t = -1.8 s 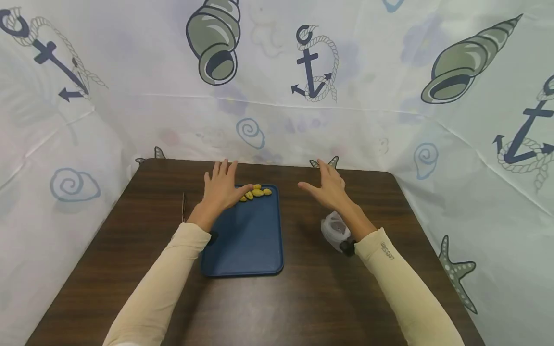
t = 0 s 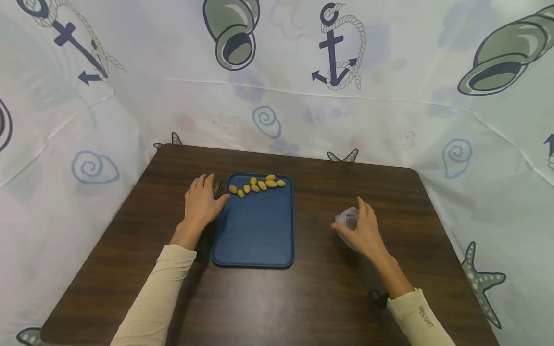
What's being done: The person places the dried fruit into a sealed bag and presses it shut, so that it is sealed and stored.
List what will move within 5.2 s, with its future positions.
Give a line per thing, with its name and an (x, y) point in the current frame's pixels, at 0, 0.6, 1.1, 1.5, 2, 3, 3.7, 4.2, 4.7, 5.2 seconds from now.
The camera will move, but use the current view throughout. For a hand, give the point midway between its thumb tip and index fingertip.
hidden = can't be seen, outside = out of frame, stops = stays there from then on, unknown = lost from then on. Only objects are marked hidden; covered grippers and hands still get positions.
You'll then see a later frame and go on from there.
metal tongs: (209, 209) (209, 209) (209, 209) (204, 208) (206, 201) (213, 205) (221, 205) (223, 207) (233, 203) (247, 200)
small yellow dried fruit: (241, 193) (241, 193) (241, 193) (241, 193) (241, 193) (241, 193) (241, 193) (242, 192) (249, 187) (264, 185)
left hand: (214, 185) (201, 196) (197, 206) (197, 211) (199, 200) (209, 202) (214, 204) (216, 206) (225, 203) (237, 203)

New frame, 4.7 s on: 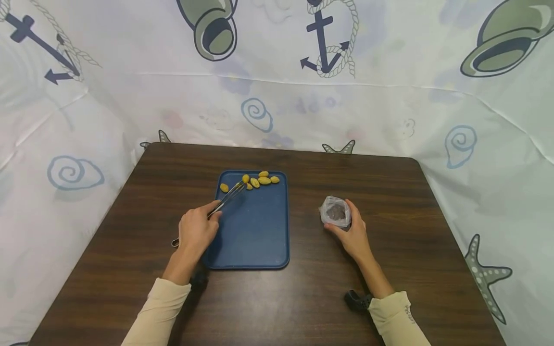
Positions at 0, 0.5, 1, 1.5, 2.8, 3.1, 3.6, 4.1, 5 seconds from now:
metal tongs: (212, 210) (225, 208) (244, 209) (266, 212) (299, 220) (298, 217) (285, 214) (272, 213) (242, 202)
small yellow dried fruit: (240, 185) (255, 183) (276, 186) (299, 195) (332, 206) (330, 213) stops
left hand: (213, 205) (225, 204) (245, 205) (267, 209) (299, 217) (299, 214) (287, 211) (273, 208) (241, 196)

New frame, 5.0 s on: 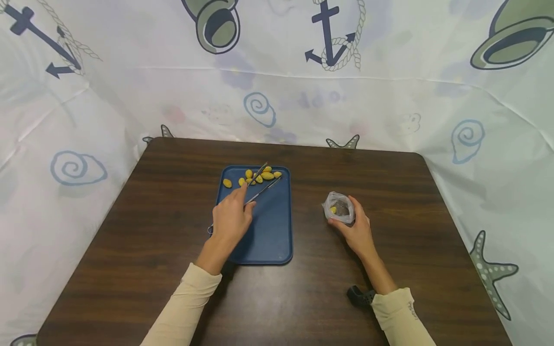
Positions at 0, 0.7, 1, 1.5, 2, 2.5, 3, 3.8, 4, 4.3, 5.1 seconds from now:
metal tongs: (245, 198) (232, 197) (227, 198) (221, 201) (220, 204) (225, 200) (237, 196) (253, 195) (257, 197) (268, 200) (289, 208)
small yellow dried fruit: (241, 182) (241, 182) (241, 182) (241, 182) (242, 181) (249, 174) (266, 170) (285, 170) (291, 174) (299, 178) (322, 191)
left hand: (245, 192) (230, 191) (226, 192) (220, 195) (219, 197) (225, 194) (238, 191) (255, 189) (260, 192) (269, 196) (291, 205)

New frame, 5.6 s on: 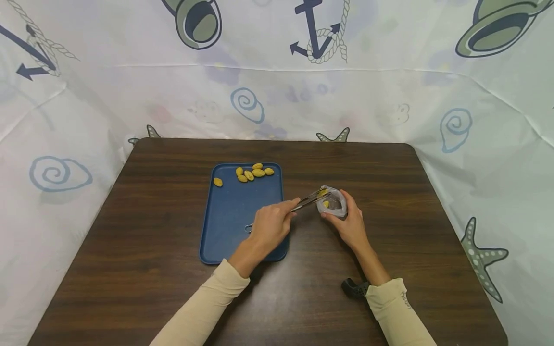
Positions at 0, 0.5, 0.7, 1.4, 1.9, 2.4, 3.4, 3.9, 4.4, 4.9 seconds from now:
metal tongs: (290, 209) (291, 208) (282, 207) (257, 204) (241, 200) (226, 200) (218, 202) (219, 207) (226, 204) (232, 200)
small yellow dried fruit: (324, 192) (333, 201) stops
oval yellow dried fruit: (242, 179) (242, 179) (242, 179) (242, 179) (242, 179) (242, 179) (242, 178) (245, 182) (254, 177) (262, 173)
left hand: (292, 206) (292, 204) (284, 203) (259, 200) (241, 195) (227, 193) (216, 196) (219, 200) (225, 199) (232, 195)

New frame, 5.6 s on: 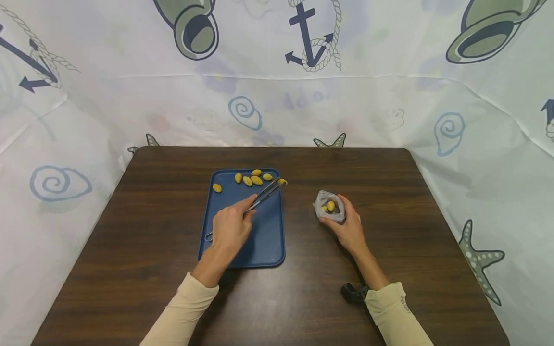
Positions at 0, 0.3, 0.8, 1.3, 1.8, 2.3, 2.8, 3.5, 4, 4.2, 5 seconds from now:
metal tongs: (249, 207) (258, 207) (267, 206) (283, 207) (285, 210) (260, 204) (244, 200) (236, 195) stops
oval yellow dried fruit: (283, 182) (291, 184) (304, 186) (320, 189) (330, 211) stops
left hand: (249, 202) (258, 203) (268, 203) (284, 205) (286, 207) (262, 200) (245, 193) (235, 189) stops

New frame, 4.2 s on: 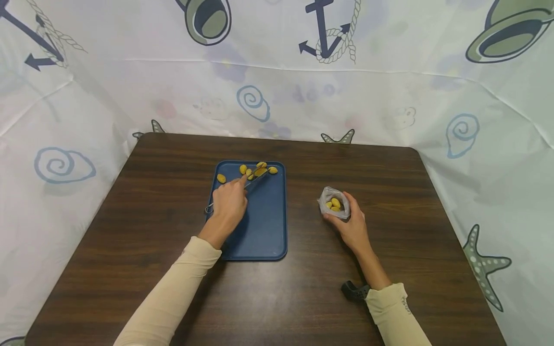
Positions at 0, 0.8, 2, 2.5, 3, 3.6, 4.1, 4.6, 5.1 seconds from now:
metal tongs: (241, 186) (238, 187) (263, 199) (277, 204) (291, 208) (303, 211) (284, 202) (266, 199) (253, 196)
large yellow dried fruit: (261, 171) (264, 166) (295, 178) (310, 184) (323, 191) (335, 198) (338, 202) stops
left hand: (239, 182) (239, 181) (265, 193) (279, 199) (292, 203) (303, 207) (286, 198) (268, 194) (253, 192)

